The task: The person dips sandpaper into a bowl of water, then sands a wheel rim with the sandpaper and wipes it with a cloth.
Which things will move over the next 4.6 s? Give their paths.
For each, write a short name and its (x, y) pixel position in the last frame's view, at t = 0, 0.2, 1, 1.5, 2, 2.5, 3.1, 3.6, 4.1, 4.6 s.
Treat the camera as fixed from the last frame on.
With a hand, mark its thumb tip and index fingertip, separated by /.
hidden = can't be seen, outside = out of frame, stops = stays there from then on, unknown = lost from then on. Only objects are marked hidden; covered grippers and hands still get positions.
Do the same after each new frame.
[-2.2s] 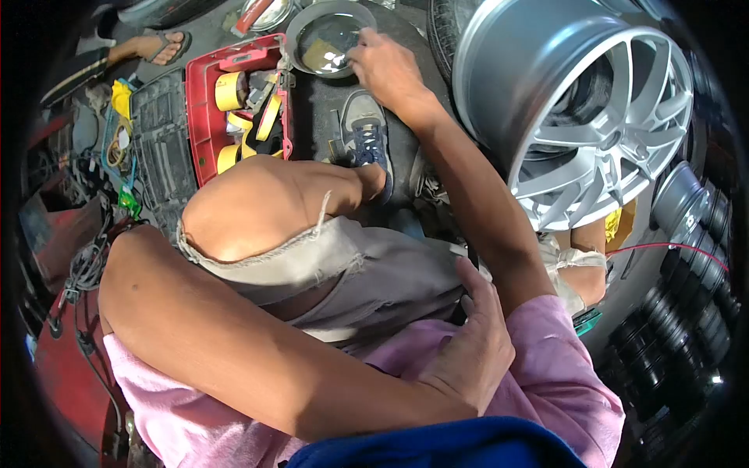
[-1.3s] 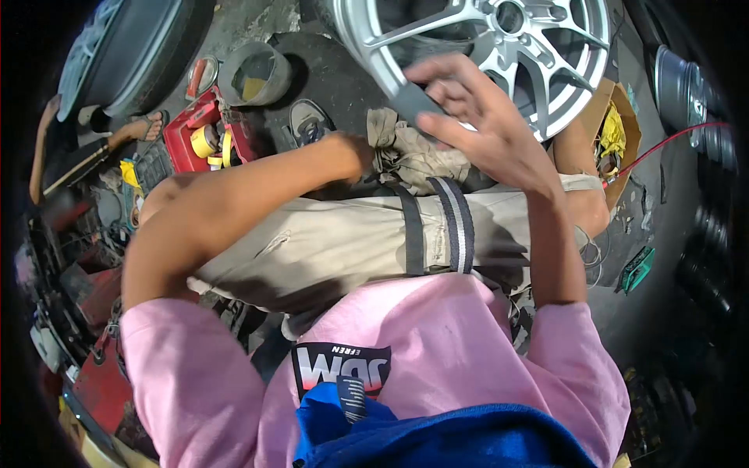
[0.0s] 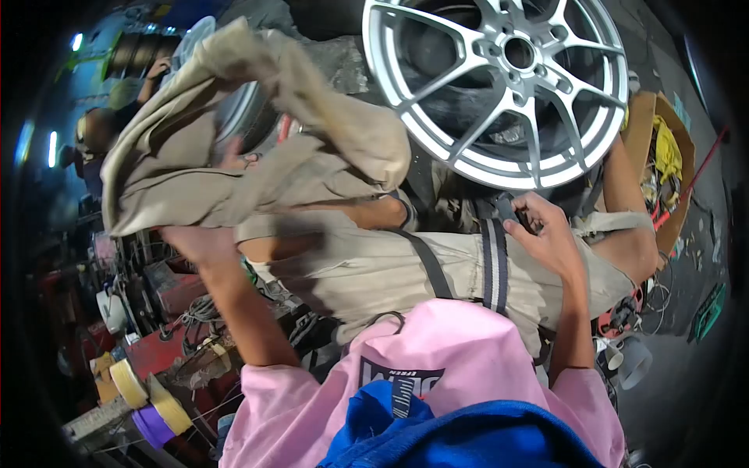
dark grey sandpaper piece: (522, 218) (515, 221) (502, 235) (498, 230) (495, 218) (501, 228) (507, 224) (525, 240) hidden hidden
large khaki rag: (252, 135) (306, 145) (378, 151) (378, 151) (378, 151) (378, 151) hidden hidden hidden hidden
tan wiping cloth: hidden hidden hidden hidden hidden hidden (408, 202) (563, 248) (522, 261) (506, 217)
left hand: (147, 194)/(185, 132) (228, 150)/(286, 111) (426, 227)/(414, 215) (433, 166)/(441, 183) (410, 257)/(413, 257) (409, 255)/(412, 251) (382, 215)/(384, 169) (446, 313)/(475, 208) (518, 240)/(493, 236) (504, 175)/(490, 191)
right hand: (509, 228)/(518, 211) (497, 229)/(508, 214) (506, 231)/(508, 239) (501, 224)/(502, 231) (496, 216)/(497, 223) (484, 246)/(504, 229) (503, 234)/(519, 225) (517, 252)/(514, 238) (493, 264)/(490, 252) (508, 228)/(499, 202)

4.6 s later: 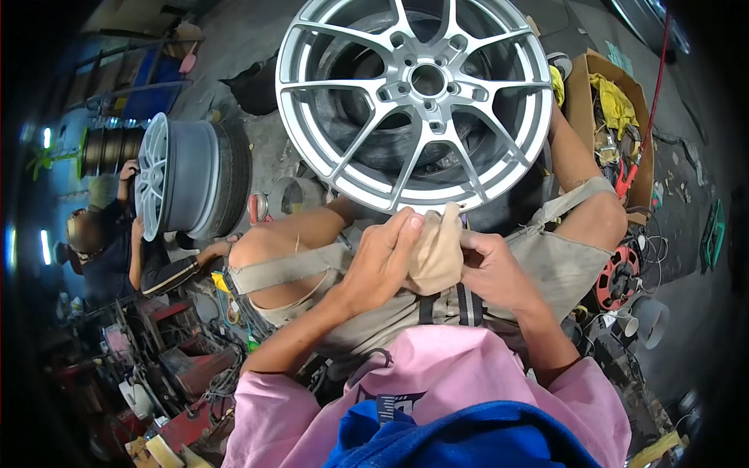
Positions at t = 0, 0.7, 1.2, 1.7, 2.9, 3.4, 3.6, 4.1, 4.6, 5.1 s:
dark grey sandpaper piece: hidden hidden (493, 231) (499, 202) (514, 199) (458, 135) (433, 122) (432, 123) (434, 126) (431, 119)
tan wiping cloth: (435, 252) (472, 231) (392, 228) (384, 108) (391, 157) (382, 206) (385, 197) (378, 199) (370, 200) (385, 199)
left hand: (416, 218)/(415, 234) (466, 202)/(454, 210) (385, 220)/(371, 198) (438, 96)/(435, 90) (453, 141)/(440, 132) (440, 278)/(407, 267) (418, 273)/(405, 265) (398, 271)/(401, 270) (385, 271)/(393, 269) (409, 266)/(409, 266)
right hand: (443, 260)/(429, 239) (463, 242)/(455, 216) (501, 222)/(508, 220) (512, 200)/(511, 190) (502, 198)/(508, 195) (457, 142)/(459, 131) (438, 131)/(439, 118) (444, 127)/(441, 119) (445, 131)/(435, 119) (442, 125)/(431, 113)

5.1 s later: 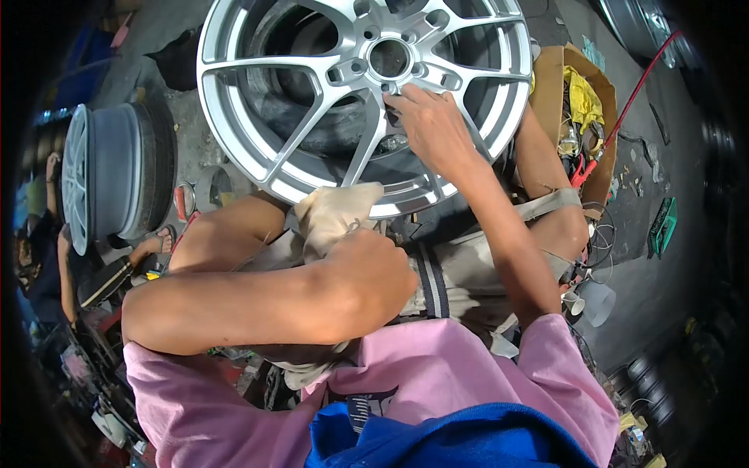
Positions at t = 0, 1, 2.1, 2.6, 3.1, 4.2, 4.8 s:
dark grey sandpaper piece: (392, 108) (379, 88) (369, 84) (393, 96) (376, 88) (375, 89) (469, 131)
tan wiping cloth: (336, 214) (342, 214) (337, 211) (334, 212) (331, 212) (328, 127) (326, 111)
left hand: (370, 296)/(369, 293) (376, 293)/(375, 290) (366, 288)/(369, 283) (366, 297)/(367, 295) (364, 300)/(364, 292) (365, 79)/(366, 68) (386, 119)/(388, 90)
right hand: (405, 116)/(392, 101) (384, 102)/(380, 90) (368, 96)/(364, 86) (390, 93)/(396, 97) (380, 89)/(384, 89) (372, 95)/(377, 94) (469, 135)/(470, 147)

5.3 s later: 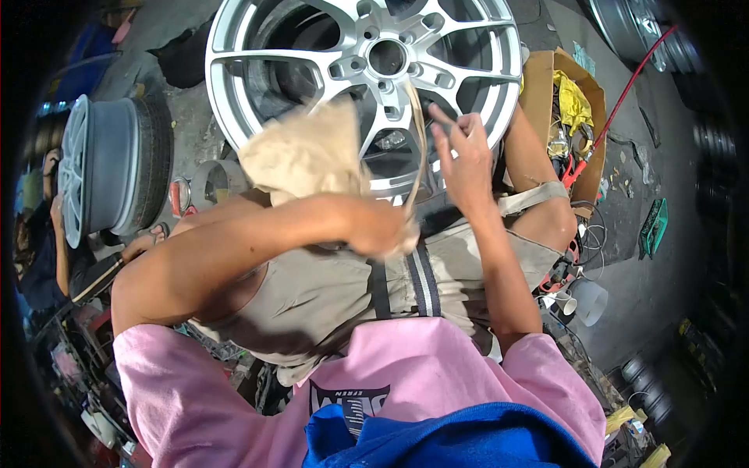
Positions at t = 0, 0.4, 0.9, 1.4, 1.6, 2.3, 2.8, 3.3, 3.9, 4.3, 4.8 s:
dark grey sandpaper piece: (440, 121) (412, 126) (409, 128) (408, 88) (427, 92) (407, 109) (379, 124) (387, 130) (420, 131) (404, 120) (399, 97)
tan wiping cloth: (310, 154) (328, 172) (338, 193) (327, 202) (303, 196) (321, 196) (324, 201) (324, 196) (324, 193) (329, 194) (323, 184)
left hand: (394, 243)/(376, 242) (384, 250)/(356, 235) (397, 282)/(371, 274) (358, 281)/(365, 273) (341, 270)/(350, 262) (360, 271)/(364, 267) (362, 276)/(365, 273) (366, 263)/(361, 263) (367, 264)/(359, 263) (365, 264)/(357, 262) (368, 245)/(355, 239)
right hand: (437, 132)/(437, 115) (407, 141)/(408, 114) (406, 142)/(407, 118) (412, 92)/(409, 79) (438, 100)/(429, 83) (412, 117)/(415, 109) (376, 147)/(372, 125) (381, 146)/(379, 122) (416, 144)/(419, 119) (402, 134)/(401, 109) (389, 109)/(395, 100)

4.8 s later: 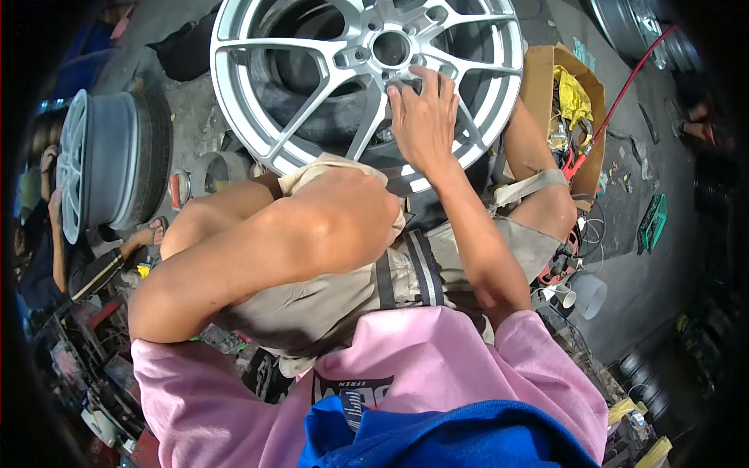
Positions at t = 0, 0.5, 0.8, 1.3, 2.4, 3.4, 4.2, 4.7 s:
dark grey sandpaper piece: (404, 87) (453, 85) (497, 131) (498, 145) (489, 116) (425, 170) (400, 116) (404, 135)
silver alloy wheel rim: (382, 56) (382, 56) (382, 56) (382, 56) (386, 52) (382, 85) stops
tan wiping cloth: (330, 170) (305, 92) (383, 92) (392, 110) (252, 181) (210, 63) (319, 43) (293, 43)
left hand: (376, 230)/(361, 225) outside/(296, 7) (396, 103)/(395, 84) (393, 139)/(404, 105) (249, 121)/(219, 145) outside/(222, 12) (294, 55)/(301, 29) (263, 56)/(274, 30)
right hand: (394, 98)/(399, 90) (445, 87)/(437, 97) (500, 132)/(488, 134) (495, 143)/(482, 147) (488, 113)/(486, 125) (418, 172)/(426, 189) (398, 130)/(403, 111) (397, 146)/(400, 134)

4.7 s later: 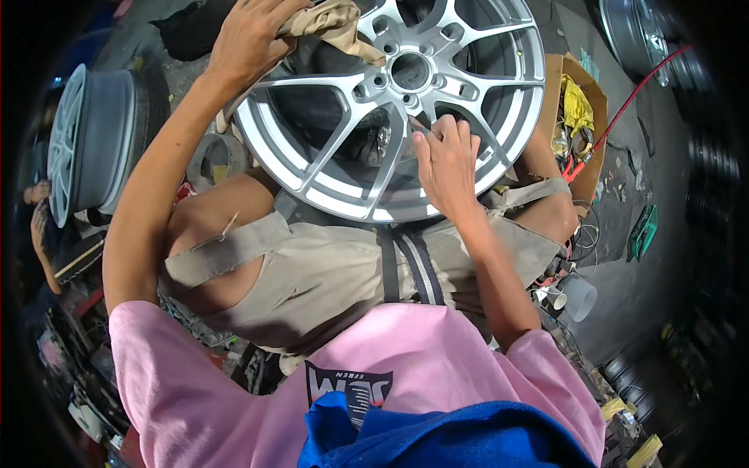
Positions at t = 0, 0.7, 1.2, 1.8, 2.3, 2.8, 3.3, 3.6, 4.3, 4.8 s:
dark grey sandpaper piece: (423, 129) (420, 124) (410, 125) (447, 128) (421, 127) (420, 130) (433, 127) (418, 119) (415, 121) (410, 125)
tan wiping cloth: (322, 23) (325, 26) (326, 26) (326, 29) (328, 34) (326, 40) (330, 38) (327, 36) (324, 34) (335, 26)
left hand: (288, 33)/(305, 7) (284, 28)/(310, 1) (293, 29)/(307, 6) (291, 30)/(307, 7) (286, 35)/(305, 8) (281, 36)/(304, 8) (284, 36)/(305, 7) (286, 34)/(307, 8) (289, 34)/(306, 7) (311, 29)/(327, 6)
right hand: (415, 139)/(417, 128) (412, 131)/(414, 123) (402, 136)/(404, 116) (446, 139)/(449, 136) (420, 145)/(432, 139) (423, 145)/(432, 134) (425, 138)/(431, 142) (418, 128)/(423, 114) (412, 131)/(415, 123) (405, 136)/(411, 137)

